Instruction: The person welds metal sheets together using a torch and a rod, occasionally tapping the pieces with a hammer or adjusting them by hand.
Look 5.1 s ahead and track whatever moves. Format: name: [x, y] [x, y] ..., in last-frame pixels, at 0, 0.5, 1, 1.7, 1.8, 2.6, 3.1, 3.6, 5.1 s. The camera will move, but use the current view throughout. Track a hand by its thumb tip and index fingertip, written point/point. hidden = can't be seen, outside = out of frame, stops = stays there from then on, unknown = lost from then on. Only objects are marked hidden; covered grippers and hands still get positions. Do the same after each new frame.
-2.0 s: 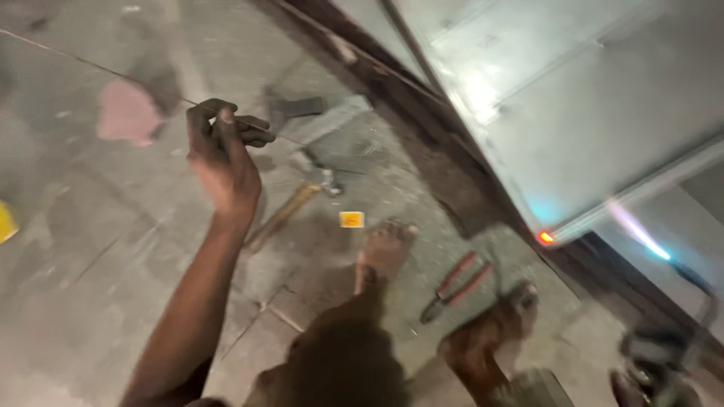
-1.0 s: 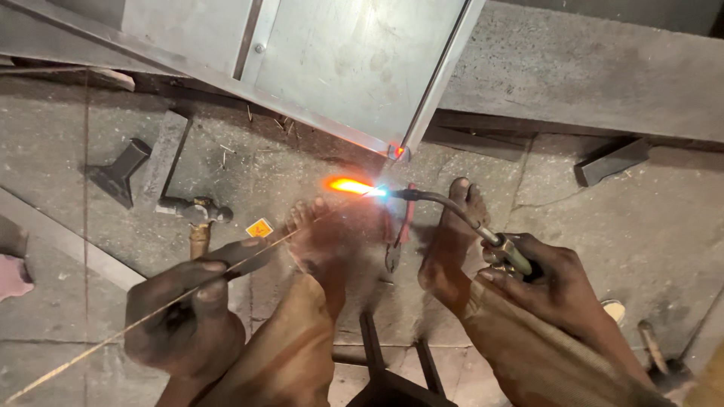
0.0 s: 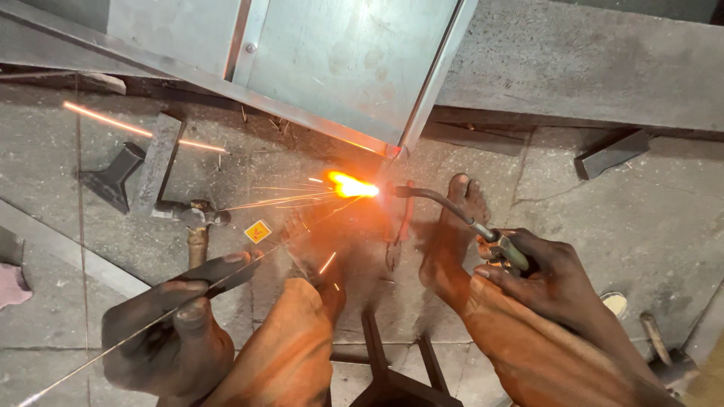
gas welding torch: [480, 228] [493, 211] stops
thin filler rod: [195, 296] [208, 286] [206, 288] [225, 285] [226, 285] [230, 282] [228, 278] stops
left hand: [190, 297]/[176, 288] [194, 300]/[174, 294] [193, 295]/[172, 284] [242, 270]/[229, 265] [242, 269]/[229, 265] [243, 269]/[230, 263] [244, 261]/[230, 259] [246, 262]/[234, 259] [253, 260]/[241, 253]
right hand: [486, 274]/[486, 245] [491, 255]/[502, 231] [489, 252]/[499, 231] [490, 248]/[500, 227] [490, 248]/[500, 227] [488, 247]/[499, 224] [488, 248]/[498, 225] [488, 250]/[499, 228] [489, 253]/[503, 238]

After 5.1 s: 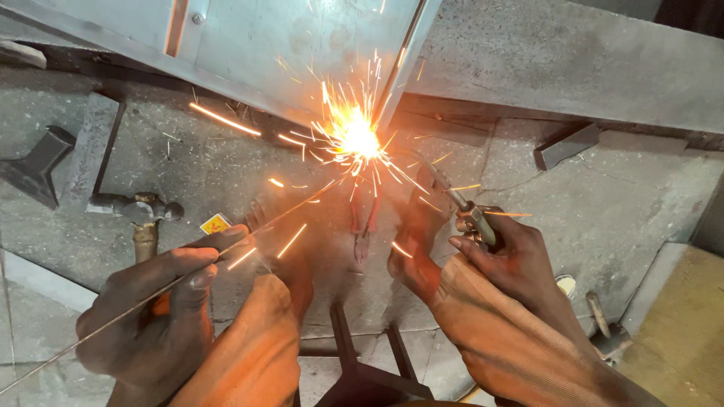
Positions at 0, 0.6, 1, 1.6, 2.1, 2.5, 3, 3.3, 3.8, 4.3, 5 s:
gas welding torch: [459, 200] [476, 211] [452, 204] [450, 201] [451, 204] [448, 204] stops
thin filler rod: [179, 279] [188, 290] [214, 296] [224, 294] [222, 292] [226, 290] [229, 285] [228, 286] [227, 285] stops
left hand: [208, 260]/[194, 252] [214, 265]/[206, 256] [222, 281]/[230, 266] [229, 301]/[235, 275] [234, 276]/[236, 260] [240, 271]/[240, 257] [242, 266]/[241, 256] [242, 267]/[243, 254] [245, 261]/[242, 251] [249, 255]/[244, 247] [253, 256]/[248, 244]
right hand: [456, 243]/[469, 228] [460, 245]/[472, 222] [447, 237]/[460, 214] [446, 237]/[459, 216] [445, 236]/[457, 209] [442, 236]/[455, 213] [441, 236]/[455, 210] [441, 237]/[453, 211] [439, 236]/[453, 208] stops

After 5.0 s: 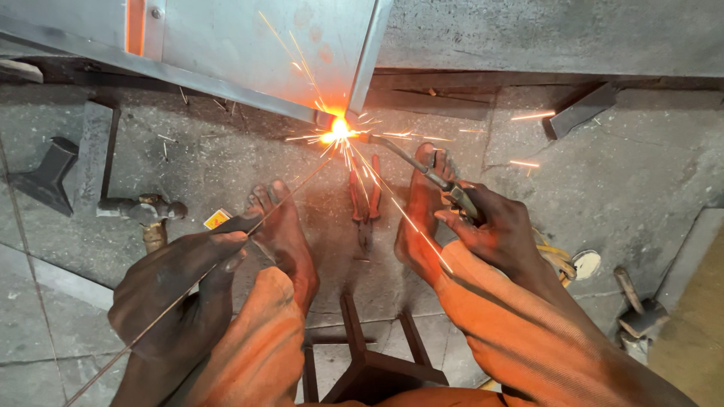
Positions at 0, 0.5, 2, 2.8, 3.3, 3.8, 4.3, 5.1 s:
thin filler rod: [209, 271] [208, 272] [205, 271] [203, 255] [204, 257] [209, 261] [218, 256] [217, 252]
left hand: [234, 247]/[225, 235] [235, 239]/[229, 228] [242, 230]/[239, 219] [225, 235]/[222, 225] [233, 226]/[229, 218] [239, 228]/[235, 221] [235, 231]/[236, 221] [235, 223]/[235, 215]

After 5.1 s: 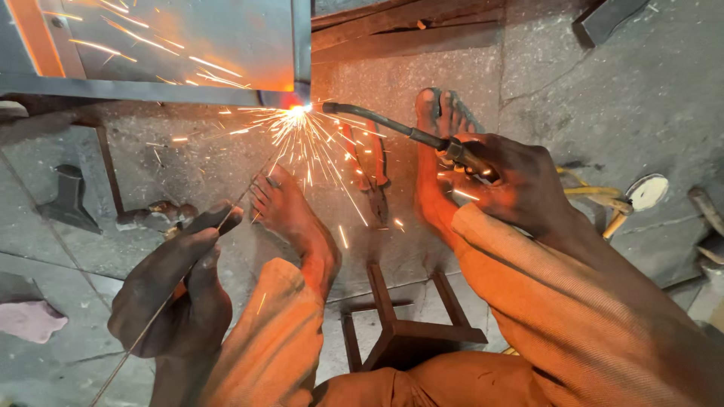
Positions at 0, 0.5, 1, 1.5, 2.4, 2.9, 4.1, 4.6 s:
gas welding torch: [432, 140] [430, 144] [426, 142] [438, 146] [430, 143] [423, 141] [412, 140] [579, 59]
thin filler rod: [190, 269] [194, 266] [195, 260] [204, 253] [208, 253] [196, 236] hidden hidden
rimmed sheet metal panel: [130, 36] [130, 36] [130, 36] [130, 36] [130, 36] [130, 36] [130, 36] outside
left hand: [205, 235]/[200, 227] [202, 243]/[201, 232] [202, 238]/[199, 228] [207, 240]/[205, 227] [211, 243]/[210, 232] [172, 261]/[161, 246] outside unknown
right hand: [447, 183]/[458, 144] [446, 185]/[460, 147] [444, 185]/[453, 148] [448, 185]/[463, 149] [449, 184]/[458, 147] [447, 183]/[451, 146] [445, 188]/[438, 142] [550, 119]/[566, 105]

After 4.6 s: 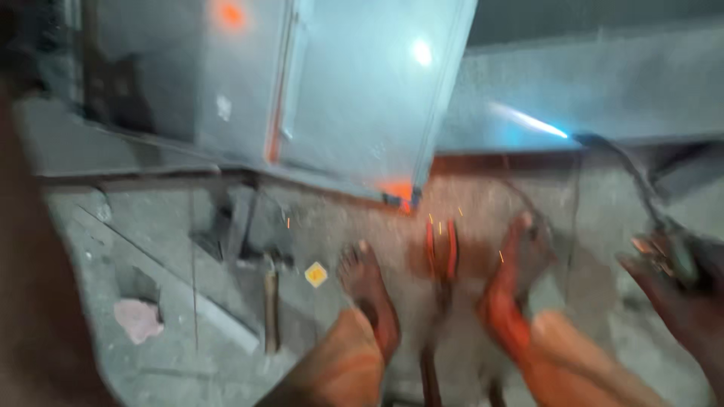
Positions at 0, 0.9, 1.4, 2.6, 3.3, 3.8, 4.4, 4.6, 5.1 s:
gas welding torch: [653, 209] [667, 206] [588, 220] [587, 224] [585, 221] stops
thin filler rod: hidden [210, 52] [290, 167] [320, 157] [322, 155] stops
rimmed sheet metal panel: [266, 85] [416, 86] stops
left hand: outside [144, 49]/[155, 41] [360, 160]/[362, 150] [368, 153]/[362, 146] [367, 156]/[363, 148] [369, 152]/[365, 144] stops
right hand: [624, 257]/[641, 247] [640, 273]/[664, 243] [583, 270]/[599, 243] [581, 274]/[593, 243] stops

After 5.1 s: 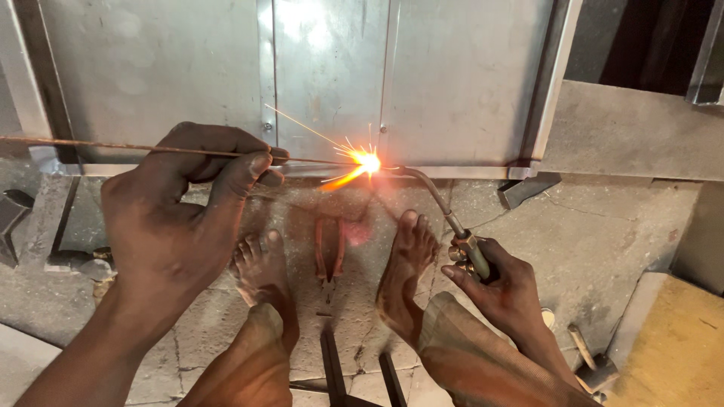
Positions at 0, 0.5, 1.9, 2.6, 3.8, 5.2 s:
gas welding torch: [455, 224] [454, 223] [454, 224] [453, 224] [443, 215] [460, 227]
thin filler rod: [184, 150] [182, 148] [178, 146] [177, 148] [90, 178] [162, 179]
left hand: [257, 156]/[253, 147] [256, 157]/[252, 144] [259, 155]/[254, 144] [255, 156]/[253, 147] [144, 171]/[132, 159] [245, 173]/[242, 163]
right hand: [449, 271]/[458, 245] [448, 271]/[458, 244] [447, 271]/[456, 243] [445, 270]/[456, 243] [442, 267]/[454, 229] [452, 271]/[464, 247]

